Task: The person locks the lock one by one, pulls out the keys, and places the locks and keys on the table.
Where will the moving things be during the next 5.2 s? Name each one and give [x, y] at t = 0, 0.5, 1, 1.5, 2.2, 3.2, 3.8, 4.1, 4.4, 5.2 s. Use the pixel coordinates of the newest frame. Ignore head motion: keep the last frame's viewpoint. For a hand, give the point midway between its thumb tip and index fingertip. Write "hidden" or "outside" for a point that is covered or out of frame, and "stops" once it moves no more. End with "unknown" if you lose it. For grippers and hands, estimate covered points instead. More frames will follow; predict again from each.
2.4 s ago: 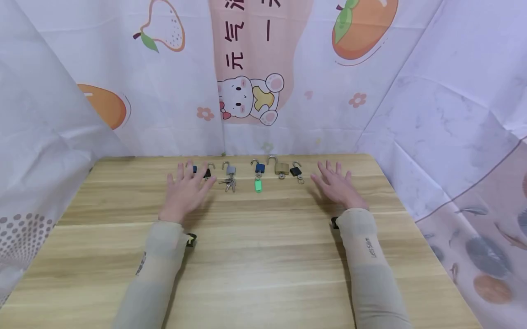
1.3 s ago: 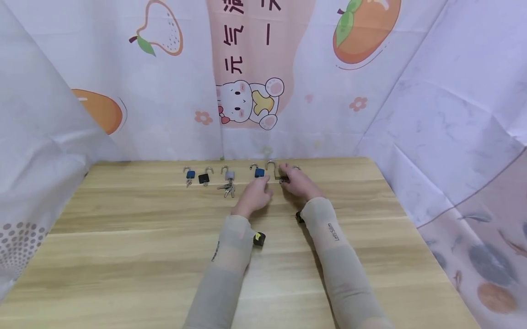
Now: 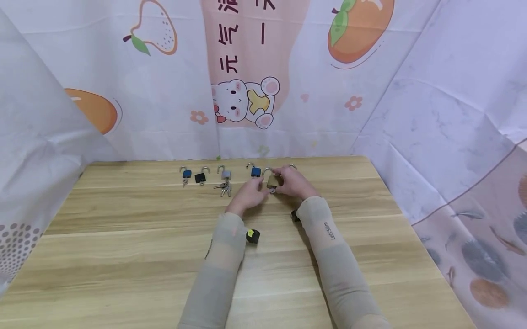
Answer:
brass padlock: [272, 179] [271, 177] [248, 180] [242, 186] [245, 190] [242, 187] [240, 186] stops
single key on a ring: [273, 190] [270, 189] [248, 193] [241, 199] [244, 204] [237, 200] [238, 200] [235, 199] stops
left hand: [271, 183] [271, 179] [252, 183] [246, 187] [250, 192] [244, 188] [242, 188] [242, 186] stops
right hand: [276, 179] [274, 178] [254, 179] [243, 167] stops

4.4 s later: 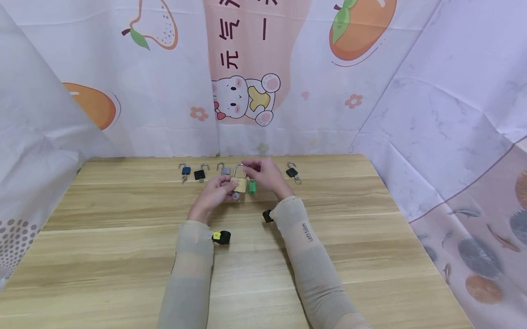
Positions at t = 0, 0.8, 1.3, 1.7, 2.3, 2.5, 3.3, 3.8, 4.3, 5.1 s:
brass padlock: [239, 182] [238, 181] [237, 180] [239, 180] [236, 173] [235, 172] [236, 172] [239, 166] stops
single key on a ring: [236, 196] [235, 194] [234, 193] [237, 193] [238, 186] [236, 186] [237, 187] [239, 179] stops
left hand: [241, 183] [240, 181] [239, 179] [242, 180] [236, 174] [235, 174] [235, 173] [241, 177] [243, 180] [243, 181]

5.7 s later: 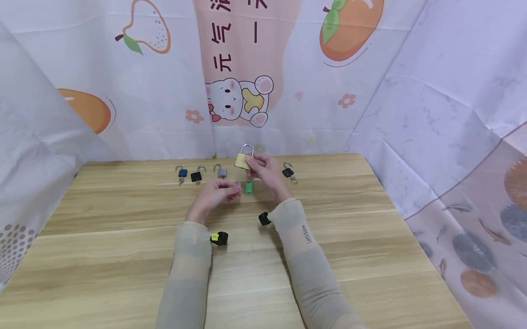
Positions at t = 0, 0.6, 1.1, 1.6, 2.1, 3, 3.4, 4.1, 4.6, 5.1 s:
brass padlock: [244, 159] [235, 168] [234, 174] [234, 177] [234, 178] [234, 187] [234, 188] stops
single key on a ring: [239, 187] [228, 200] [232, 203] [233, 205] [235, 208] stops
left hand: [244, 189] [233, 207] [237, 212] [237, 213] [236, 212] [235, 194] [237, 196] [236, 194] [234, 188] [222, 173]
right hand: [250, 158] [242, 165] [240, 171] [239, 174] [239, 176] [241, 185] [241, 187] [241, 187] [253, 173] [248, 164]

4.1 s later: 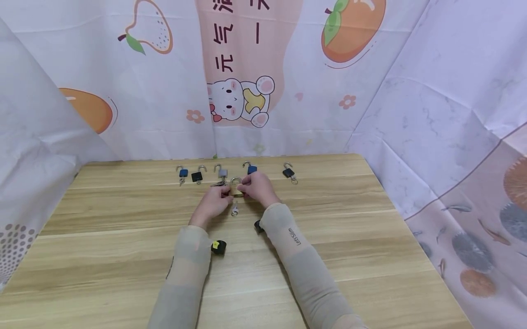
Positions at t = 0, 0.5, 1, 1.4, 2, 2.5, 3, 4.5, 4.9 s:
silver padlock: [222, 172] [222, 172] [222, 172] [222, 172] [221, 172] [220, 174] [218, 173] [246, 167] [261, 176]
bunch of silver keys: [220, 183] [220, 183] [220, 183] [220, 183] [222, 189] [219, 191] [216, 191] [247, 185] [262, 194]
left hand: [237, 194] [235, 188] [223, 173] [220, 172] [220, 174] [219, 173] [218, 173] [249, 168] [265, 176]
right hand: [242, 187] [254, 173] [248, 164] [231, 166] [227, 170] [228, 170] [229, 170] [261, 154] [264, 157]

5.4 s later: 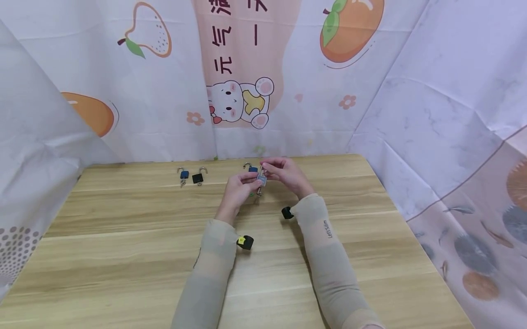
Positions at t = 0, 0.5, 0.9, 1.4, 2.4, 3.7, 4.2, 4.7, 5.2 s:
silver padlock: [262, 178] [266, 177] [267, 177] [265, 174] [262, 173] [268, 169] stops
bunch of silver keys: [259, 194] [266, 194] [266, 195] [262, 191] [263, 191] [267, 186] stops

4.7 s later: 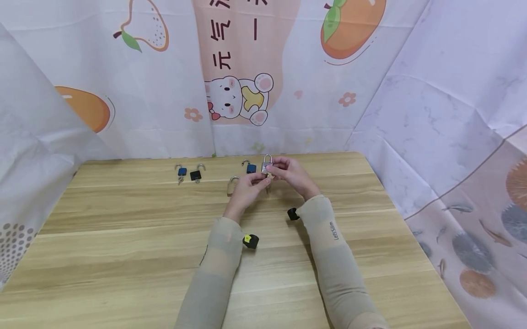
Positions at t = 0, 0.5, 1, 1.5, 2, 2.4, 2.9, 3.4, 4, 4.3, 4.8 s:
silver padlock: [267, 166] [267, 166] [271, 159] [274, 158] [273, 159] [272, 160] [271, 161] [271, 165] [271, 173] [271, 177] [269, 180]
bunch of silver keys: [268, 185] [268, 184] [270, 192] [272, 199] [271, 203] [273, 204] [271, 207] [271, 207] stops
left hand: [274, 179] [273, 181] [275, 184] [276, 193] [276, 198] [276, 199] [273, 200] [273, 200] [270, 192] [271, 186] [275, 187]
right hand: [271, 167] [272, 165] [276, 160] [280, 157] [279, 159] [277, 160] [277, 161] [276, 164] [277, 173] [275, 177] [274, 178]

